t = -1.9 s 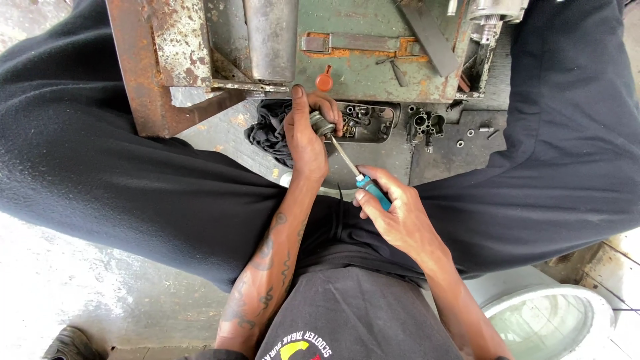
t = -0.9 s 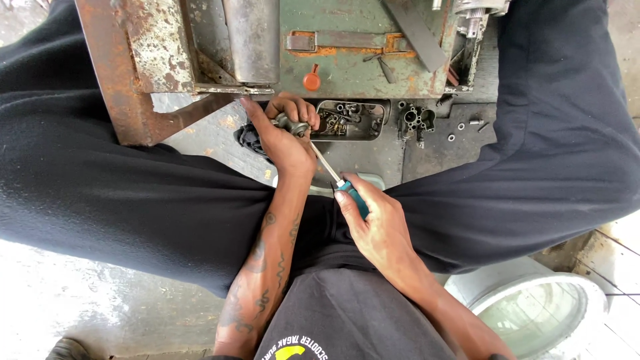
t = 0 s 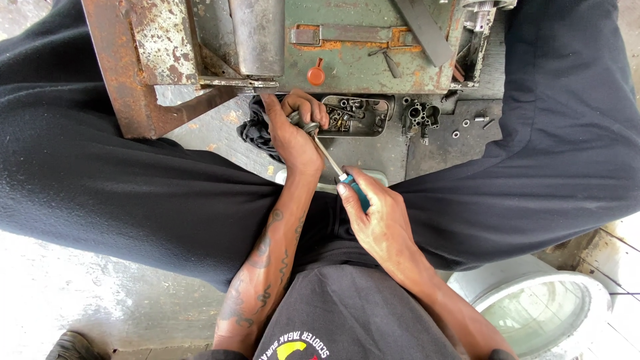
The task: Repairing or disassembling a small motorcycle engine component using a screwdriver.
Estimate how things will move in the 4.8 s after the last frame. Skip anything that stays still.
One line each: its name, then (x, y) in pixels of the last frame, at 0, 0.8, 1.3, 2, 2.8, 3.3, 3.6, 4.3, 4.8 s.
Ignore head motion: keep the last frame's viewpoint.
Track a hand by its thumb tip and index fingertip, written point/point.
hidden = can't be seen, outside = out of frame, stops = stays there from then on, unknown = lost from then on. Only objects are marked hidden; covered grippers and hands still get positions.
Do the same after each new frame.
teal-handled screwdriver: (348, 181) (351, 177) (362, 174) (361, 174) (361, 174) (348, 181) (346, 181) (376, 162) (367, 172)
small round silver engine component: (304, 122) (307, 117) (305, 116) (307, 116) (307, 116) (306, 119) (306, 118) (306, 107) (312, 112)
left hand: (262, 95)/(302, 121) (263, 96)/(309, 106) (269, 91)/(309, 105) (273, 89)/(310, 105) (275, 89)/(312, 105) (273, 90)/(309, 115) (273, 90)/(311, 116) (282, 93)/(313, 91) (293, 92)/(317, 96)
right hand: (340, 187)/(345, 169) (352, 187)/(343, 179) (355, 187)/(356, 157) (355, 190)/(355, 160) (355, 188)/(354, 160) (339, 192)/(338, 163) (336, 191)/(337, 164) (368, 179)/(369, 148) (359, 184)/(361, 157)

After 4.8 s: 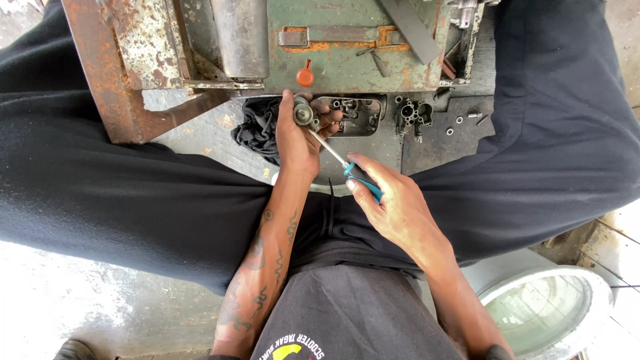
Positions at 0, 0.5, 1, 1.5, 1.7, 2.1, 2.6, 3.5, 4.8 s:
teal-handled screwdriver: (351, 171) (352, 164) (354, 81) (353, 61) (352, 59) (352, 64) (382, 79) stops
small round silver engine component: (304, 114) (308, 117) (313, 118) (317, 115) (318, 114) (319, 117) (323, 123) outside outside
left hand: (284, 95)/(309, 99) (295, 92)/(312, 103) (301, 95)/(315, 101) (307, 94)/(319, 100) (309, 94)/(320, 100) (311, 96)/(321, 101) (305, 91)/(331, 100) outside (420, 4)/outside
right hand: (351, 184)/(353, 157) (351, 178)/(352, 150) (349, 97)/(360, 74) (352, 80)/(363, 52) (350, 81)/(362, 52) (350, 86)/(361, 52) (347, 119)/(351, 94) (384, 54)/(375, 13) outside

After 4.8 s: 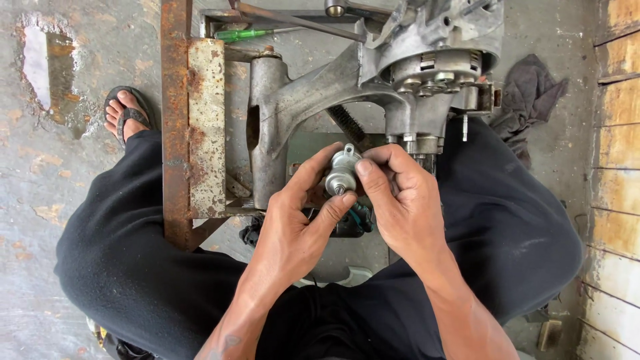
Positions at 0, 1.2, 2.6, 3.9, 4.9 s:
teal-handled screwdriver: (353, 215) (353, 215) (340, 196) (321, 267) (342, 190)
small round silver engine component: (342, 172) (336, 179) (277, 162) (290, 176) (289, 166)
left hand: (354, 197)/(338, 146) (317, 171)/(346, 166) (284, 152)/(275, 148) (288, 164)/(299, 153) (308, 173)/(297, 145)
right hand: (362, 165)/(358, 167) (361, 178)/(353, 167) (341, 189)/(356, 172) (333, 256)/(319, 238) (350, 185)/(356, 167)

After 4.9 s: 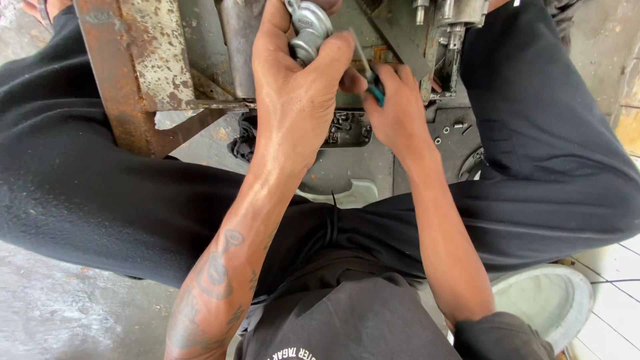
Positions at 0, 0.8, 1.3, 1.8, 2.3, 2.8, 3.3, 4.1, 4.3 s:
teal-handled screwdriver: (372, 84) hidden hidden (354, 79) stops
small round silver engine component: (309, 28) (337, 38) (330, 48) (319, 50) (311, 54) (313, 54) (309, 60) stops
left hand: (340, 37)/outside (366, 39)/(360, 24) (361, 34)/(366, 36) (350, 29)/(360, 19) (347, 29)/(348, 52) (337, 48)/(352, 56) (349, 34)/(347, 41) (337, 43)/(345, 65) (336, 44)/(345, 63)
right hand: (367, 92)/(375, 67) (342, 87)/(359, 58) (368, 100)/(376, 80) (385, 128)/(381, 126) (359, 147)/(364, 148) (352, 150)/(357, 150) (352, 148)/(355, 148) (353, 142)/(355, 143) (353, 142)/(355, 143)

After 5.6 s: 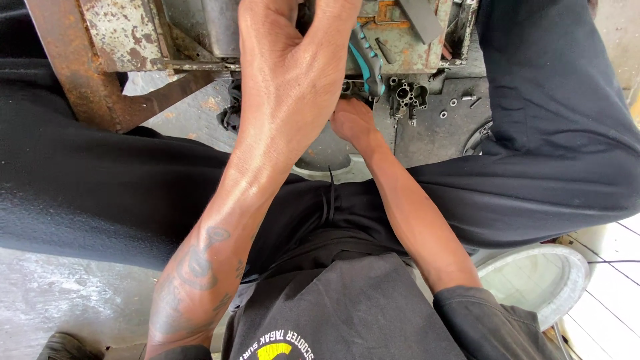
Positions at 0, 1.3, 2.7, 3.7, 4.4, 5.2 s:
small round silver engine component: (304, 14) (311, 19) (319, 21) (335, 25) stops
left hand: outside/(348, 23) outside/(352, 20) outside/(366, 1) outside/(370, 8) outside (379, 1)/outside
right hand: (329, 107)/(331, 112) (337, 99)/(340, 90) (334, 102)/(342, 100) (330, 106)/(343, 93) (327, 108)/(339, 97) (327, 109)/(337, 101)

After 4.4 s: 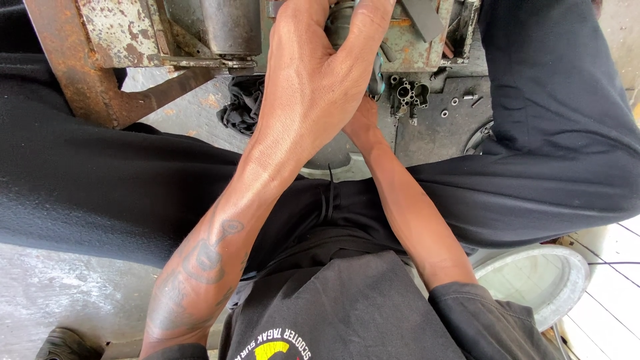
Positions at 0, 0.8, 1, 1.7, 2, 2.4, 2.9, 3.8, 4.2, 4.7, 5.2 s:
left hand: outside outside outside (379, 2)/outside (384, 3)/outside (383, 2)/outside (387, 2)/(381, 2) (378, 1)/(375, 1) (379, 3)/(377, 13) (380, 4)/(377, 7) (374, 7)/outside
right hand: (327, 106)/(340, 95) (328, 106)/(337, 99) (329, 105)/(338, 99) (330, 105)/(342, 100) (330, 105)/(342, 95) (332, 106)/(343, 98) (324, 104)/(338, 80) (317, 106)/(332, 82) (314, 113)/(324, 88) (309, 116)/(320, 95) (309, 121)/(319, 101)

